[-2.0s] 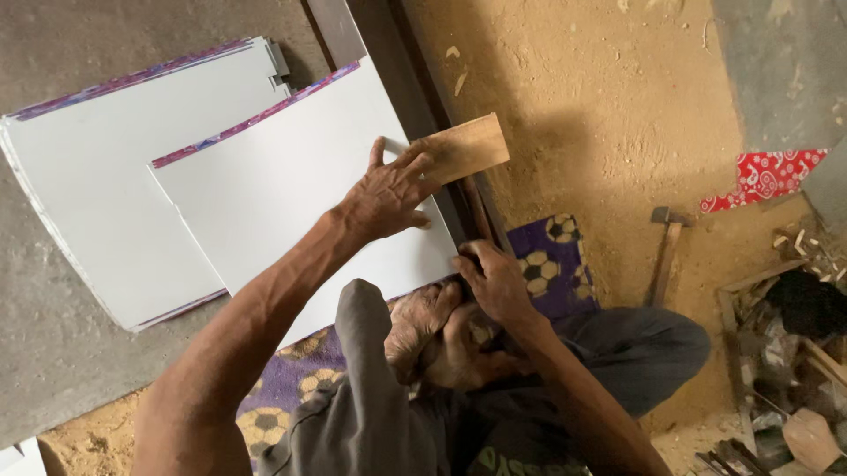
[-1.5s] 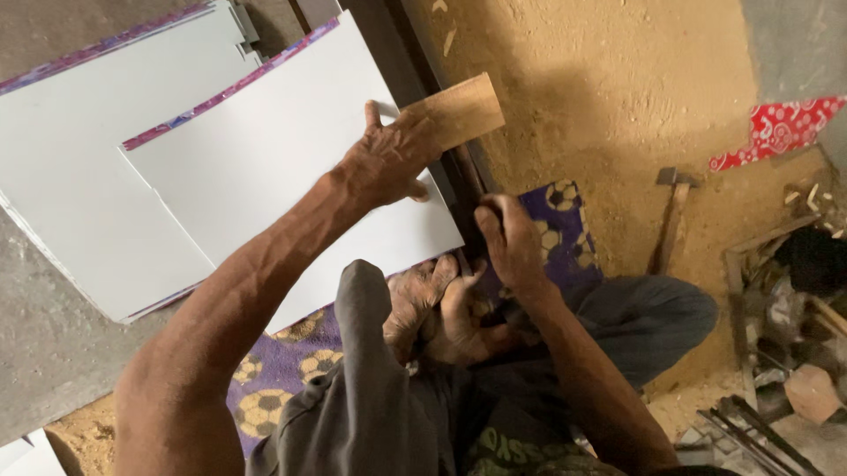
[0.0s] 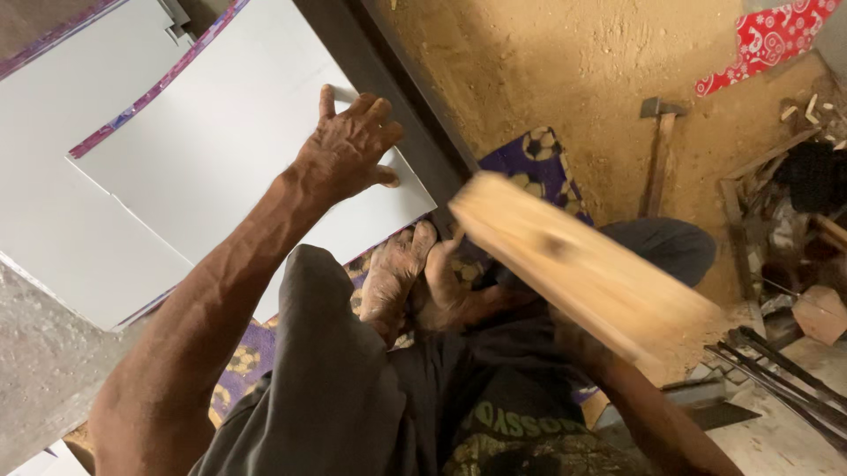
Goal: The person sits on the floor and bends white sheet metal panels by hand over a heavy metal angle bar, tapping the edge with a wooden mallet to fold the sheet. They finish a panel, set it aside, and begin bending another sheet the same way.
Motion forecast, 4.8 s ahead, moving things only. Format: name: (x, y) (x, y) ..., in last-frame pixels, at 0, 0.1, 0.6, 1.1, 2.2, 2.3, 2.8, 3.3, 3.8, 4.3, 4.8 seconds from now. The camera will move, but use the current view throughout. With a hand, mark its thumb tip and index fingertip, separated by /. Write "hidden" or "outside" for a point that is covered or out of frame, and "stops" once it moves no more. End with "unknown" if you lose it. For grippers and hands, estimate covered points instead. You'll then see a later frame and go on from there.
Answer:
wooden mallet: (582, 271) (486, 192) (544, 190) (587, 162) (648, 281) (497, 187) (539, 202) (490, 208) (530, 185) (555, 191) (540, 198)
bunch of floral metal panels with white backs: (251, 152) (249, 151) (251, 152) (251, 153) (254, 151) (253, 153) (262, 150) (257, 149) (257, 152) (265, 157) (280, 178)
left hand: (396, 185)/(395, 136) (396, 186)/(394, 137) (392, 189)/(391, 135) (393, 186)/(392, 136) (397, 185)/(393, 136) (395, 181)/(389, 136) (393, 203)/(395, 154) (394, 202)/(395, 153) (396, 200)/(403, 152) (407, 202)/(405, 160) (428, 218)/(423, 175)
right hand: (561, 297)/(549, 286) (540, 279)/(549, 278) (563, 287)/(554, 281) (571, 274)/(562, 270) (578, 312)/(559, 299) (538, 284)/(542, 285) (564, 301)/(557, 307) (548, 298)/(552, 288) (566, 295)/(563, 292) (576, 321)/(561, 322) (575, 326)/(556, 326)

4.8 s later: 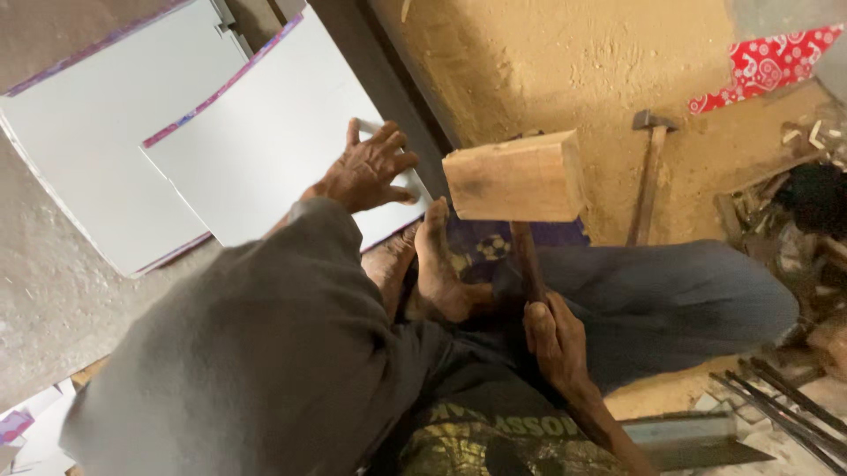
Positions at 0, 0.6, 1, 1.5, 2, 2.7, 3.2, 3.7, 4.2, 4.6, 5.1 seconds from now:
wooden mallet: (513, 182) (532, 114) (430, 3) outside outside outside (635, 133) (549, 138) (456, 108) (662, 31) (413, 15)
left hand: (414, 202)/(414, 164) (306, 39)/(298, 27) (306, 26)/(313, 21) (308, 29)/(317, 26) (308, 26)/(316, 21) (319, 3)/(317, 40) outside/(318, 41) outside/(313, 40) (317, 34)/(299, 14) (318, 44)/(298, 19) (318, 45)/(296, 18)
right hand: (540, 303)/(528, 311) (515, 216)/(514, 226) (463, 110)/(456, 143) (445, 94)/(444, 132) (446, 71)/(445, 93) (546, 125)/(525, 118) (523, 196)/(521, 180) (544, 242)/(540, 257) (500, 200)/(499, 202) (569, 100)/(533, 91) (469, 121)/(475, 110)

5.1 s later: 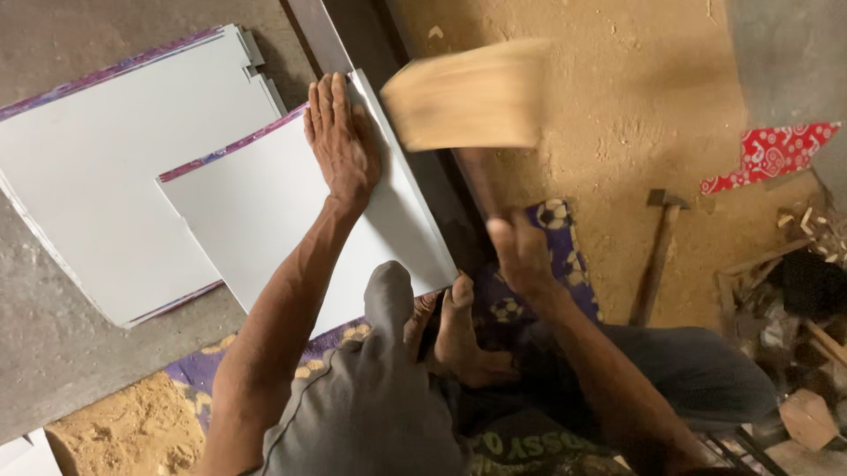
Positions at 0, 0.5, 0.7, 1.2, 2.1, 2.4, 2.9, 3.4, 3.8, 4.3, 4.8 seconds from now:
wooden mallet: (467, 102) (750, 112) (742, 234) (501, 48) outside (569, 161) (510, 113) (474, 91) (606, 118) (510, 215) (704, 143)
bunch of floral metal panels with white backs: (311, 209) (309, 209) (310, 209) (310, 207) (313, 207) (310, 208) (278, 171) (283, 173) (277, 171) stops
left hand: (357, 106)/(335, 72) (359, 106)/(334, 74) (360, 106)/(336, 73) (360, 103)/(335, 68) (368, 100)/(342, 62) (435, 195)/(416, 191) (418, 205)/(376, 136) (426, 241)/(386, 156) stops
right hand: (516, 220)/(515, 196) (635, 252)/(599, 253) (671, 259)/(610, 242) (505, 176)/(489, 199) (490, 143)/(483, 168) (461, 216)/(461, 213) (520, 229)/(511, 240) (500, 206)/(499, 217) (560, 249)/(541, 257) (554, 297)/(542, 284) (630, 236)/(592, 224)

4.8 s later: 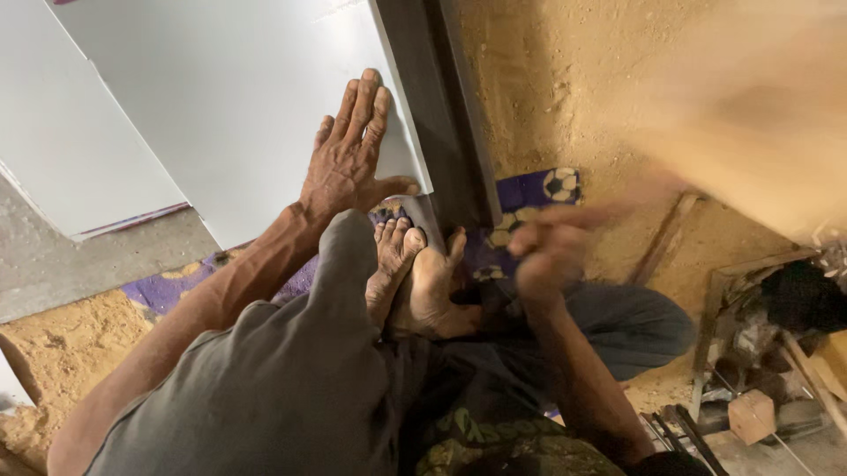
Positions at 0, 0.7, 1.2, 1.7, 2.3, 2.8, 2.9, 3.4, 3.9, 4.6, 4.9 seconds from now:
wooden mallet: (754, 132) (479, 162) (610, 143) (520, 101) (493, 56) outside outside outside (567, 71) (563, 112) (563, 112)
bunch of floral metal panels with white backs: (245, 86) (243, 88) (248, 83) (253, 76) (253, 74) (253, 81) (254, 75) (254, 79) (265, 92) (68, 102) (174, 197)
left hand: (417, 197)/(386, 91) (416, 203)/(384, 93) (409, 125)/(377, 95) outside outside outside outside outside (404, 185)/(388, 122) outside (4, 280)/(63, 255)
right hand: (637, 227)/(598, 206) (507, 260)/(510, 246) (564, 251)/(542, 264) (533, 221)/(516, 220) (537, 179)/(512, 193) (565, 136)/(526, 151) (536, 123)/(504, 146) (512, 79)/(489, 111) (546, 174)/(539, 189) (320, 144)/(364, 67) (322, 172)/(358, 115)

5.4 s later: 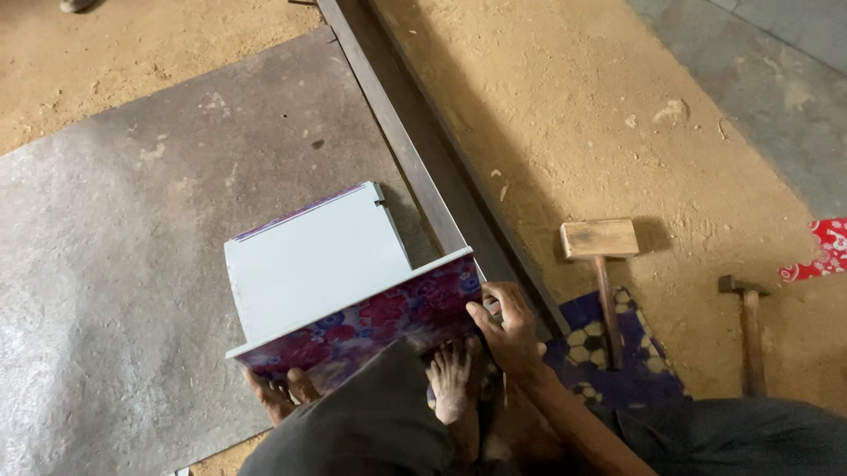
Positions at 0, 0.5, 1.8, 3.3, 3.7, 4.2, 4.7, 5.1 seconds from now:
bunch of floral metal panels with white backs: (364, 325) (385, 320) (399, 313) (377, 315) (361, 303) (371, 311) stops
left hand: (278, 353)/(277, 352) (295, 356)/(286, 358) (320, 363)/(275, 364) (325, 421)/(319, 399) (294, 347)/(313, 360) (322, 359)/(324, 385) (323, 353)/(306, 362) (316, 365)/(321, 374)
right hand: (470, 306)/(483, 284) (468, 297)/(483, 280) (482, 302)/(505, 280) (479, 327)/(479, 310) (428, 287)/(439, 274) (438, 295)/(451, 273) (435, 292)/(447, 269) (431, 301)/(443, 271)

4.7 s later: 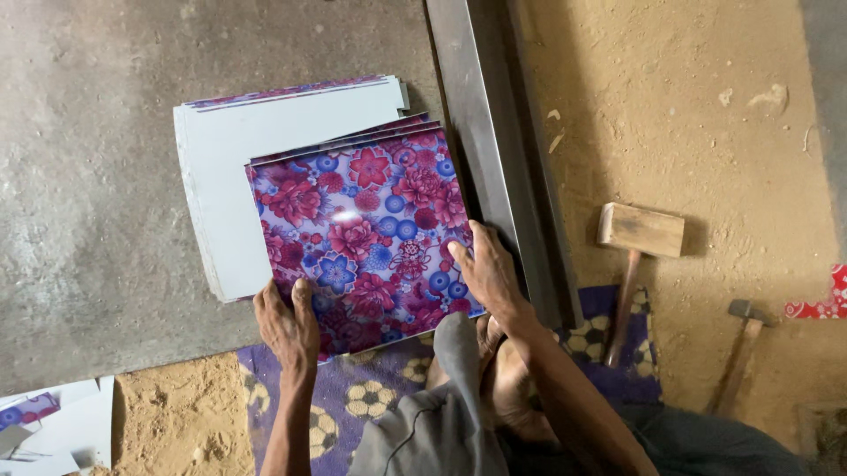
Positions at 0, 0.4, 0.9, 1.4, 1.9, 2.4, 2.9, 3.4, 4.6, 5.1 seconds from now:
bunch of floral metal panels with white backs: (365, 241) (365, 243) (368, 239) (356, 245) (361, 237) (363, 233) (202, 244) (53, 267) (39, 280) (39, 280)
stack of white notched metal sheets: (238, 159) (238, 159) (238, 159) (238, 159) (238, 159) (238, 159) (238, 159) (238, 159) (305, 183) (294, 170)
left hand: (299, 279)/(273, 279) (289, 292)/(290, 298) (312, 290)/(281, 285) (277, 297)/(289, 294) (298, 287)/(269, 279) (308, 296)/(273, 285) (170, 364)/(184, 364) (104, 346)/(48, 371) (260, 270)/(224, 259) (234, 273)/(206, 264)
right hand: (450, 244)/(469, 218) (443, 252)/(464, 219) (445, 263)/(476, 229) (449, 238)/(470, 217) (448, 245)/(469, 217) (448, 248)/(472, 224) (340, 257)/(332, 201) (394, 236)/(401, 205) (422, 248)/(430, 232) (426, 228)/(421, 220)

